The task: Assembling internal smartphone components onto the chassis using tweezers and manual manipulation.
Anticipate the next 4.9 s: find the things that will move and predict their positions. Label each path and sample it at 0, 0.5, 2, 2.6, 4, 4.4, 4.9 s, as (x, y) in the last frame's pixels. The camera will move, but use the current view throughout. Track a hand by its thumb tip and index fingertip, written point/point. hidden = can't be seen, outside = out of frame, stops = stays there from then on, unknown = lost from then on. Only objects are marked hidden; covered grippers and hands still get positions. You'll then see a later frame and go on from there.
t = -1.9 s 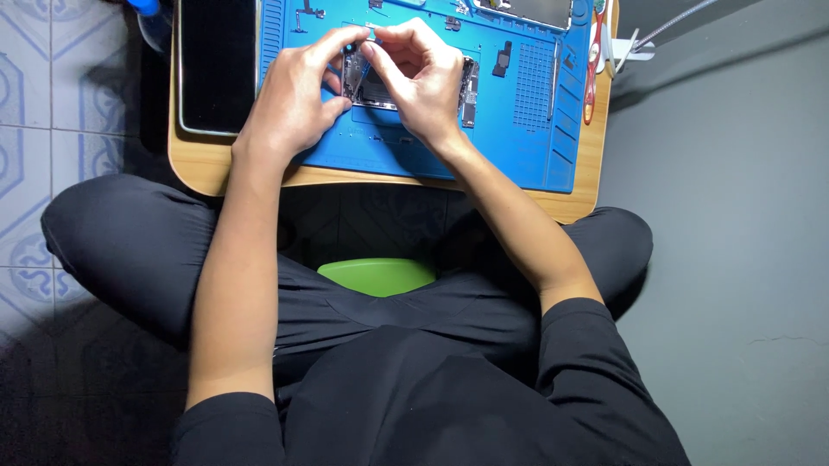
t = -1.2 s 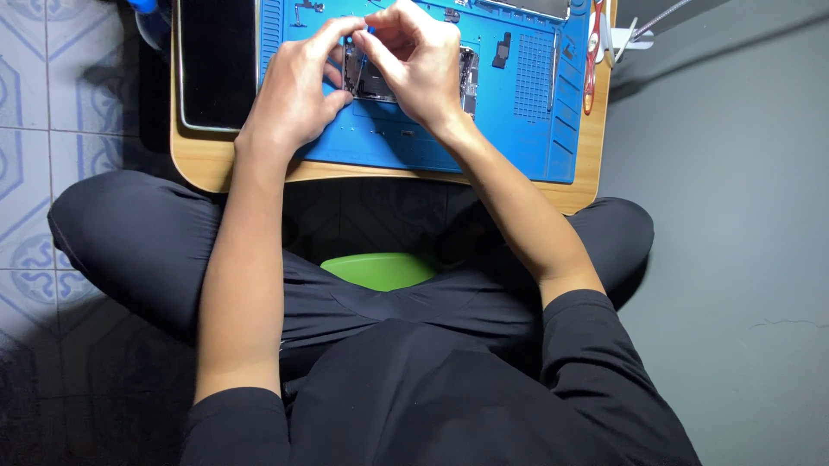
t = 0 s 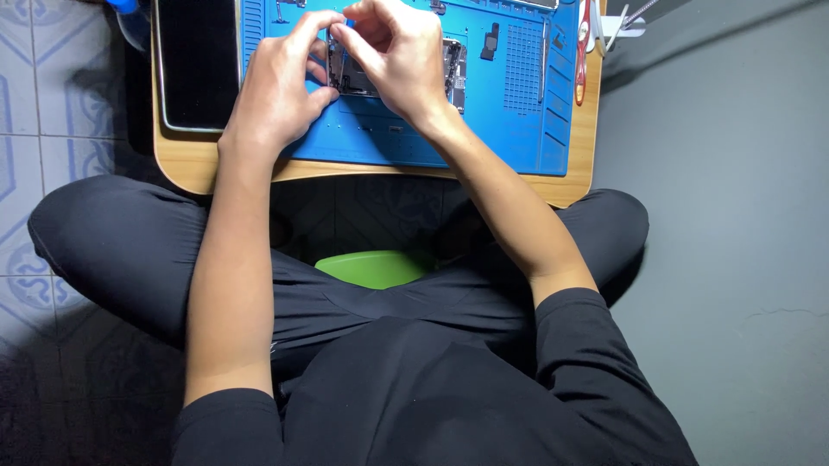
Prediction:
blue precision screwdriver: (346, 32) (347, 31) (344, 33) (351, 34) (361, 53) (361, 53) (348, 39)
right hand: (336, 26)/(346, 18) (333, 24)/(347, 18) (337, 29)/(340, 11) (339, 37)/(343, 12) (354, 56)/(367, 39) (353, 55)/(368, 38) (339, 31)/(352, 24)

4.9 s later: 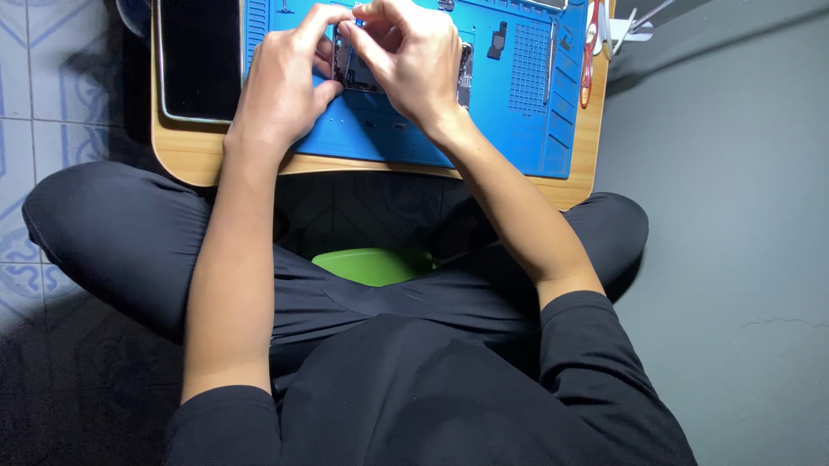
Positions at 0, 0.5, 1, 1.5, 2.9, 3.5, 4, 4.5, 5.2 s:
blue precision screwdriver: (355, 32) (349, 28) (354, 29) (356, 27) (355, 31) (393, 23) (447, 44) (445, 46) (439, 50)
left hand: (336, 87)/(351, 17) (340, 85)/(348, 10) (337, 85)/(346, 15) (338, 84)/(346, 15) (338, 83)/(347, 13) (344, 86)/(352, 10) (343, 90)/(353, 3) (349, 91)/(348, 7) (349, 102)/(343, 24)
right hand: (346, 24)/(360, 17) (346, 26)/(343, 10) (349, 24)/(345, 7) (351, 25)/(354, 7) (352, 38)/(347, 10) (391, 26)/outside (454, 38)/(469, 9) (446, 40)/(456, 16) (439, 47)/(448, 22)

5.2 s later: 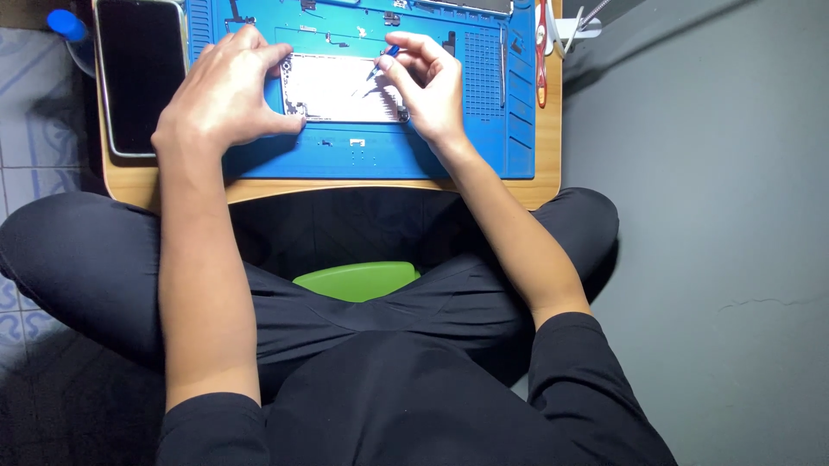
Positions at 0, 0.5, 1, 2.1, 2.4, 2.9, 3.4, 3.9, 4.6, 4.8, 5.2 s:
blue precision screwdriver: (381, 65) (427, 43) (408, 65) outside outside outside stops
left hand: (299, 123)/(286, 48) (302, 122)/(278, 63) (360, 91)/(357, 75) (355, 90)/(351, 91) (355, 89)/(346, 90) (315, 62)/(310, 64) (340, 70)/(331, 74) (360, 84)/(351, 88) (368, 91)/(360, 96) stops
right hand: (381, 61)/(387, 37) (438, 39)/(449, 14) (417, 63)/(428, 43) outside outside (344, 226)/(361, 226) (349, 350)/(350, 314) (353, 330)/(364, 315) (355, 343)/(357, 309) (352, 350)/(359, 312) (354, 341)/(355, 322)

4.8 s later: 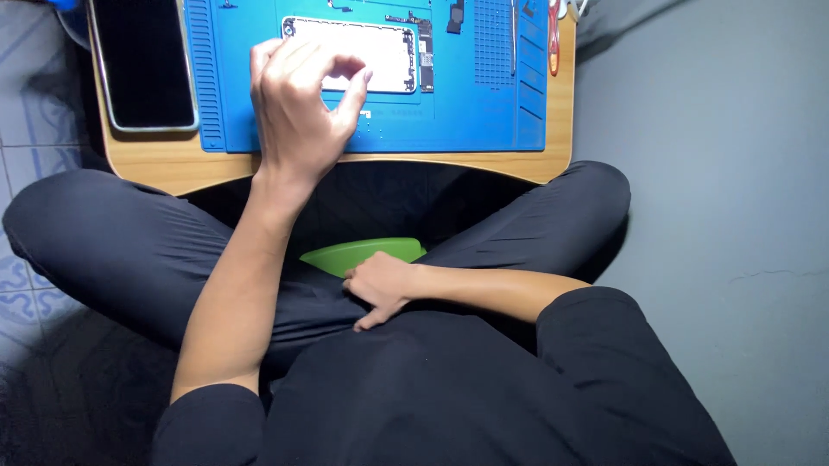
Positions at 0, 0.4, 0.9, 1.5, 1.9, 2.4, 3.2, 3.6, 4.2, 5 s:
curved metal tweezers: (514, 36) (514, 36) (514, 36) (514, 36) (514, 36) (517, 23) (515, 37) (509, 25) (471, 40) (463, 45)
left hand: (368, 65)/(360, 72) (370, 67)/(364, 71) (372, 65)/(367, 69) (364, 72)/(359, 73) (372, 79)/(368, 80) (377, 82)/(372, 86) (387, 87)/(382, 88) (391, 86)/(386, 89) (397, 91)/(394, 88) (400, 98)/(398, 93)
right hand: (356, 330)/(362, 292) (358, 320)/(358, 301) (364, 317)/(363, 296) (487, 15)/(489, 32) (512, 19)/(524, 39) (513, 33)/(527, 10) (520, 49)/(505, 27) (484, 38)/(489, 43) (444, 59)/(436, 58) (432, 65)/(429, 60)

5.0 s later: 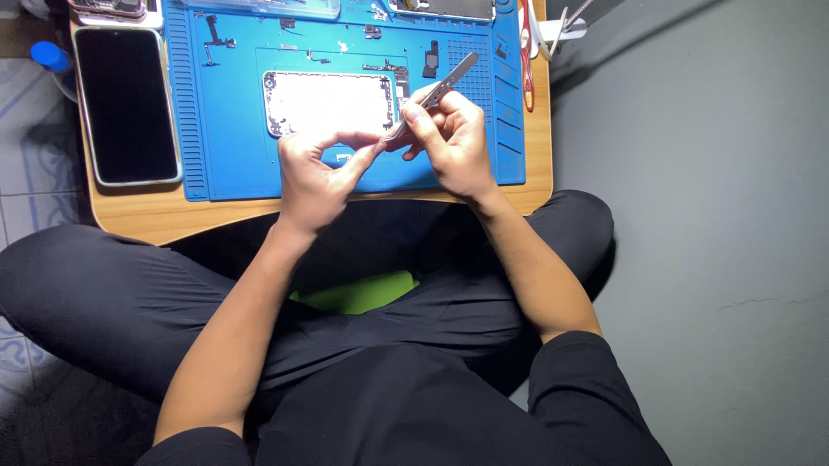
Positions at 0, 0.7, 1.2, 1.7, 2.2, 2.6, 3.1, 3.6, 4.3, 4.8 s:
curved metal tweezers: (434, 96) (433, 96) (432, 97) (433, 99) (489, 61) (512, 51) (505, 54) (511, 50) (340, 97) (362, 96)
left hand: (381, 143)/(378, 138) (381, 142)/(378, 139) (382, 144)/(378, 139) (382, 146)/(379, 139) (363, 129)/(357, 120) (295, 111)/(298, 100) (299, 116)/(290, 102) (284, 115)/(281, 100) (287, 120)/(278, 111) (280, 115)/(272, 115)
right hand: (409, 112)/(407, 107) (410, 111)/(406, 106) (408, 113)/(404, 109) (408, 115)/(404, 110) (462, 64)/(457, 69) (490, 46)/(485, 52) (485, 50)/(481, 58) (484, 44)/(481, 49) (316, 105)/(316, 112) (335, 105)/(332, 107)

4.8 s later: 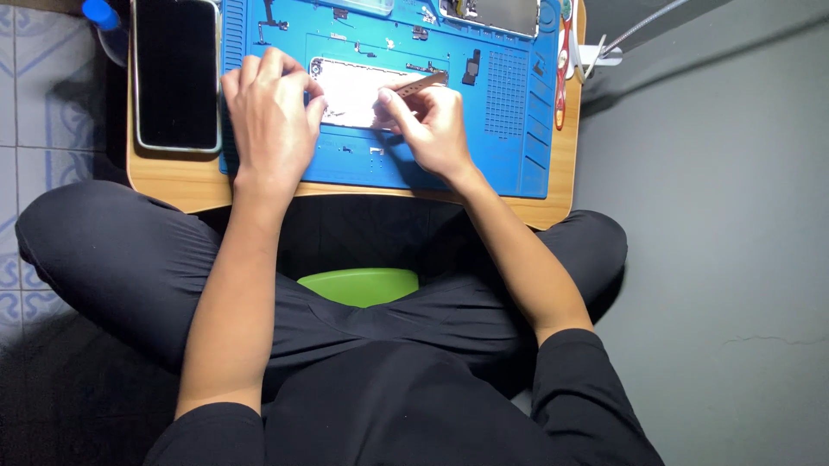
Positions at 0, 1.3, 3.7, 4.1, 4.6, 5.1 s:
curved metal tweezers: (409, 89) (454, 70) (481, 67) (524, 72) (525, 90) (522, 75)
left hand: (323, 98)/(316, 97) (322, 58)/(314, 51) (308, 48)/(300, 36) (352, 122)/(345, 77) (354, 130)/(347, 93) (355, 132)/(356, 87)
right hand: (383, 95)/(378, 96) (429, 70)/(424, 67) (455, 62)/(449, 57) (526, 71)/(517, 59) (522, 94)/(529, 80) (519, 68)/(526, 63)

